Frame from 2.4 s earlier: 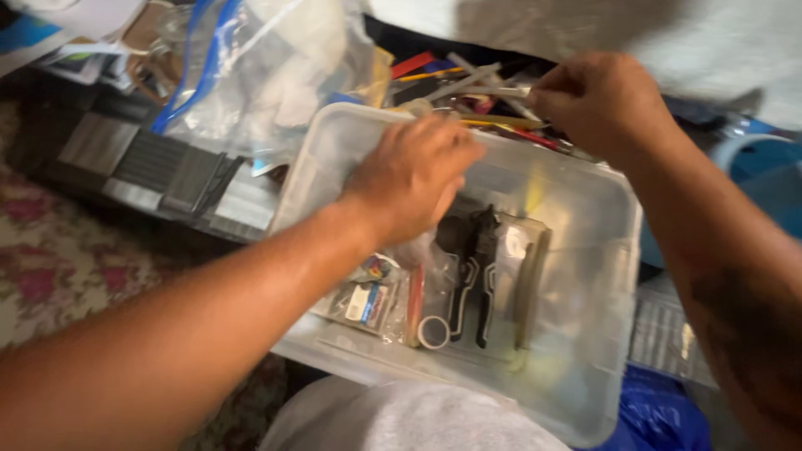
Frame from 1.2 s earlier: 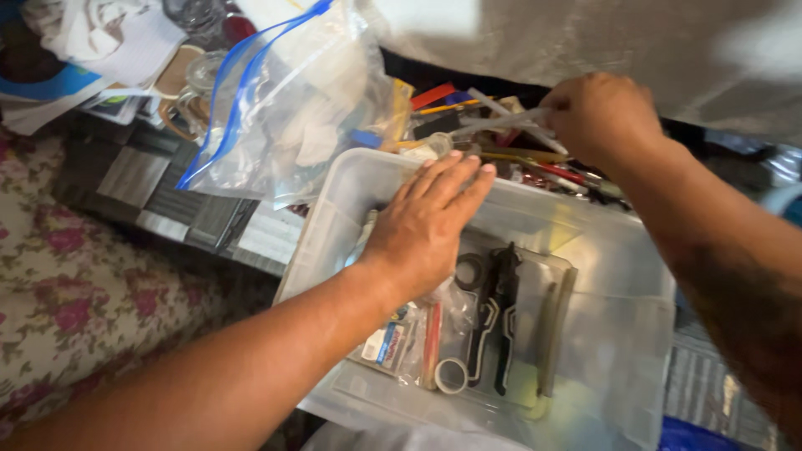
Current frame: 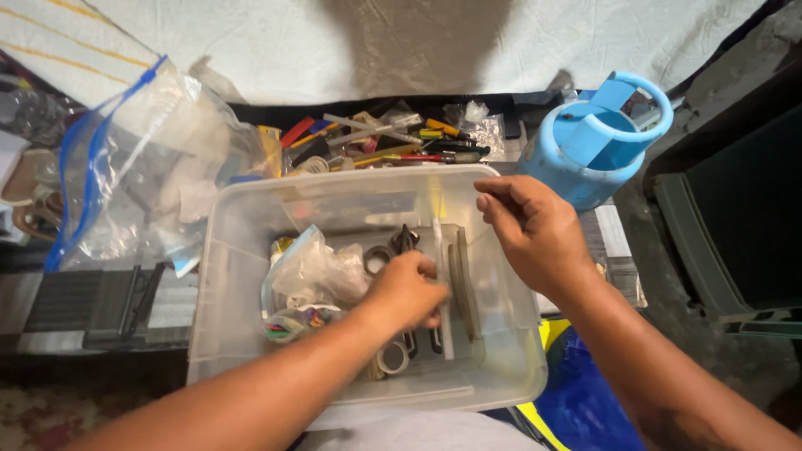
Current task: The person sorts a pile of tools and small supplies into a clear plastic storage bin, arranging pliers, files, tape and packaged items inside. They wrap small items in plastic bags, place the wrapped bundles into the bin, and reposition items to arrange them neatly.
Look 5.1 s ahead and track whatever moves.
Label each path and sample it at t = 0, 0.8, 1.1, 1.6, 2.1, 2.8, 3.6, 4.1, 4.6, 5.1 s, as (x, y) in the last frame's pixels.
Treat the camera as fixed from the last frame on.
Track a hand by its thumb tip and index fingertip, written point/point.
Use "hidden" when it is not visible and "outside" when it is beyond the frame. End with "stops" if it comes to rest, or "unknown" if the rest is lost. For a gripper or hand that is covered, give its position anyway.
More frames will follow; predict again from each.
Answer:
translucent white glue stick: (442, 288) (458, 250) (455, 261) (449, 280) (443, 299) stops
translucent white glue stick: (373, 132) (373, 132) (373, 132) (373, 132) (344, 142) (331, 131) (317, 159) (419, 246) (437, 300) (437, 285)
left hand: (447, 290)/(438, 275) (453, 289)/(446, 270) (450, 287)/(447, 260) (447, 292)/(446, 271) (357, 309)/(357, 288) (298, 294)/(293, 270) (320, 182)/(331, 188) (423, 236)/(414, 224) (416, 284)/(418, 275) (431, 291)/(429, 290)
right hand: (484, 201)/(480, 188) (463, 230)/(459, 219) (454, 242)/(448, 231) (444, 228)/(442, 217) (377, 140)/(380, 131) (379, 151)/(379, 138) (412, 197)/(413, 211) (448, 240)/(441, 234) (445, 224)/(437, 215) (448, 221)/(435, 212)

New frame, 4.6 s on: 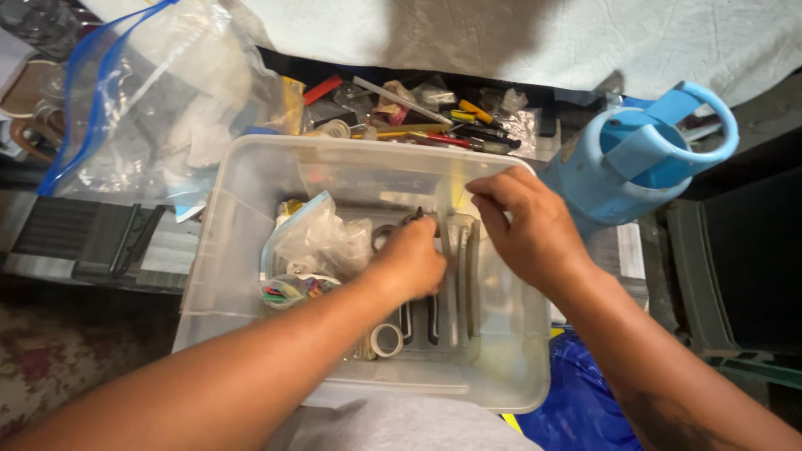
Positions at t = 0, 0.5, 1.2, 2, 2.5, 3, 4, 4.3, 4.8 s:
translucent white glue stick: (450, 278) (453, 263) (456, 244) (446, 279) (446, 279) (446, 279) hidden hidden hidden
translucent white glue stick: (402, 101) (402, 101) (402, 101) (402, 101) (392, 97) (388, 85) (441, 176) (454, 207) (459, 239)
left hand: (432, 258)/(435, 250) (444, 269)/(442, 268) (455, 293)/(454, 292) (303, 204)/(309, 171) (355, 288)/(348, 225) (346, 296)/(337, 237) (358, 248)/(358, 224) (418, 237)/(424, 220) (432, 265)/(439, 245)
right hand: (480, 200)/(474, 189) (483, 197)/(472, 186) (483, 203)/(470, 191) (424, 205)/(419, 167) (417, 104)/(422, 92) (415, 119)/(408, 110) (456, 227)/(448, 215) (450, 262)/(449, 249) (452, 294)/(450, 279)

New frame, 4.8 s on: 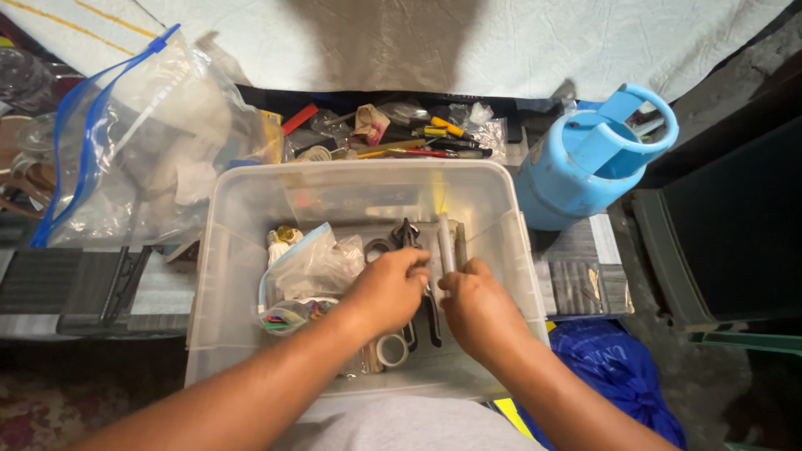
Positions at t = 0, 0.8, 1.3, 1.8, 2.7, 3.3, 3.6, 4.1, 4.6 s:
amber glue stick: (390, 147) (390, 147) (390, 147) (390, 147) (390, 147) (401, 155) (402, 153) (399, 136) (435, 101)
left hand: (424, 275)/(429, 255) (377, 309)/(384, 287) (379, 312)/(387, 292) (377, 318)/(384, 296) (429, 292)/(436, 276) (379, 152)/(383, 146) (369, 158)/(377, 155) (379, 145)/(381, 134) (404, 103)/(412, 92)
right hand: (446, 301)/(442, 287) (460, 327)/(456, 314) (456, 325)/(453, 301) (452, 324)/(454, 300) (443, 321)/(448, 298) (422, 292)/(429, 288) (422, 291)/(430, 286) (417, 289)/(425, 284) (413, 292)/(416, 279)

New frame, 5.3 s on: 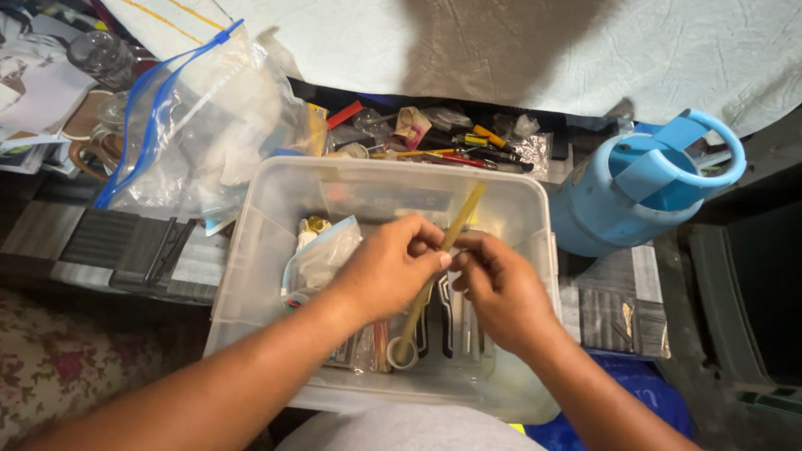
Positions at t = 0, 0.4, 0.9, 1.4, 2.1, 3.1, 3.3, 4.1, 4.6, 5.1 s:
amber glue stick: (439, 263) (452, 289) (455, 294) (465, 296) stops
curved translucent glue stick: hidden hidden hidden hidden hidden hidden (424, 156) (433, 159) (442, 135) (442, 185)
left hand: (448, 258)/(442, 248) (457, 277)/(451, 268) (462, 281)/(454, 266) (473, 277)/(463, 258) (472, 320)/(471, 312) (390, 316)/(394, 298) (391, 327)/(390, 312) (398, 322)/(395, 307) (412, 306)/(410, 291) (431, 194)/(438, 193)
right hand: (456, 261)/(449, 248) (468, 259)/(465, 238) (512, 228)/(501, 220) (499, 258)/(487, 243) (490, 269)/(477, 254) (421, 165)/(419, 156) (453, 138)/(461, 129) (474, 173)/(483, 163) (501, 150)/(515, 154) (469, 243)/(470, 259)

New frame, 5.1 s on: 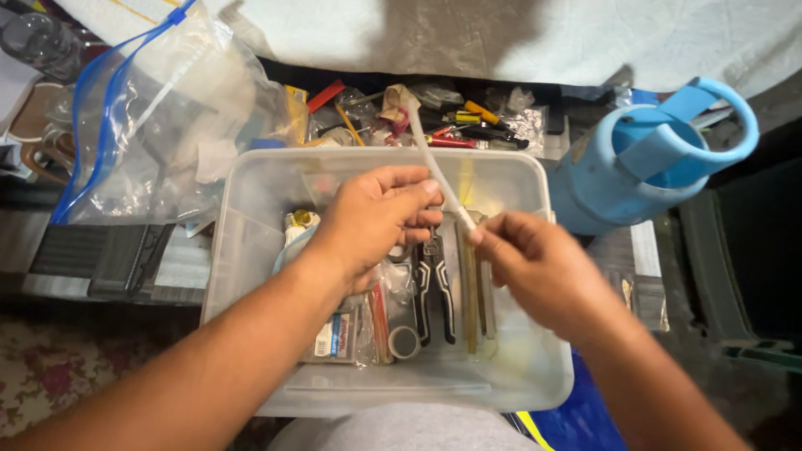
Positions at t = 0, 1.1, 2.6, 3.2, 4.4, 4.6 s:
curved translucent glue stick: (439, 175) (457, 266) (462, 284) stops
short translucent glue stick: hidden hidden hidden hidden (430, 168) (440, 206)
left hand: (428, 186)/(434, 183) (448, 250)/(448, 234) (418, 302)/(415, 284) (410, 268)/(407, 255) (424, 215)/(430, 211) (440, 218)/(446, 212)
right hand: (471, 237)/(472, 252) (495, 239)/(488, 228) (461, 157)/(459, 149) (465, 165)/(463, 154) (488, 223)/(494, 221) (474, 264)/(477, 270)

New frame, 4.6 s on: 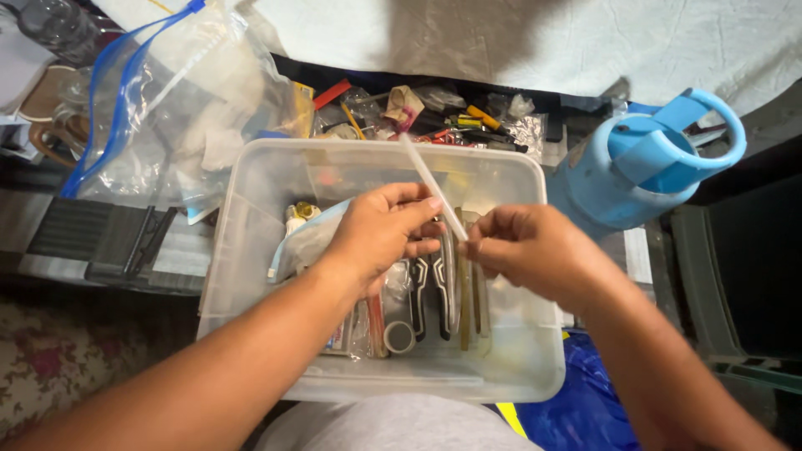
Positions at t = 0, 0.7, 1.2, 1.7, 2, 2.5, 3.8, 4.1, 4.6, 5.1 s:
short translucent glue stick: (435, 190) (455, 252) (468, 244) hidden hidden hidden hidden hidden hidden hidden
red-handled paintbrush: (432, 137) (432, 137) (432, 137) (432, 137) (432, 137) (432, 137) (458, 134) (464, 52) (447, 110) (463, 159)
left hand: (434, 203)/(440, 199) (455, 252)/(450, 242) (466, 255)/(467, 257) (473, 268)/(472, 275) (472, 275)/(471, 274) (480, 293)/(475, 279) (413, 263)/(416, 246) (420, 219)/(420, 206) (426, 176)/(434, 191) (381, 156)/(393, 172)
right hand: (464, 246)/(468, 254) (515, 216)/(513, 202) (500, 228)/(498, 215) (473, 250)/(467, 243) (466, 247)/(458, 238) (450, 212)/(448, 207) (480, 143)/(479, 129) (483, 82)/(487, 84) (446, 127)/(435, 133) (441, 160)/(431, 161)

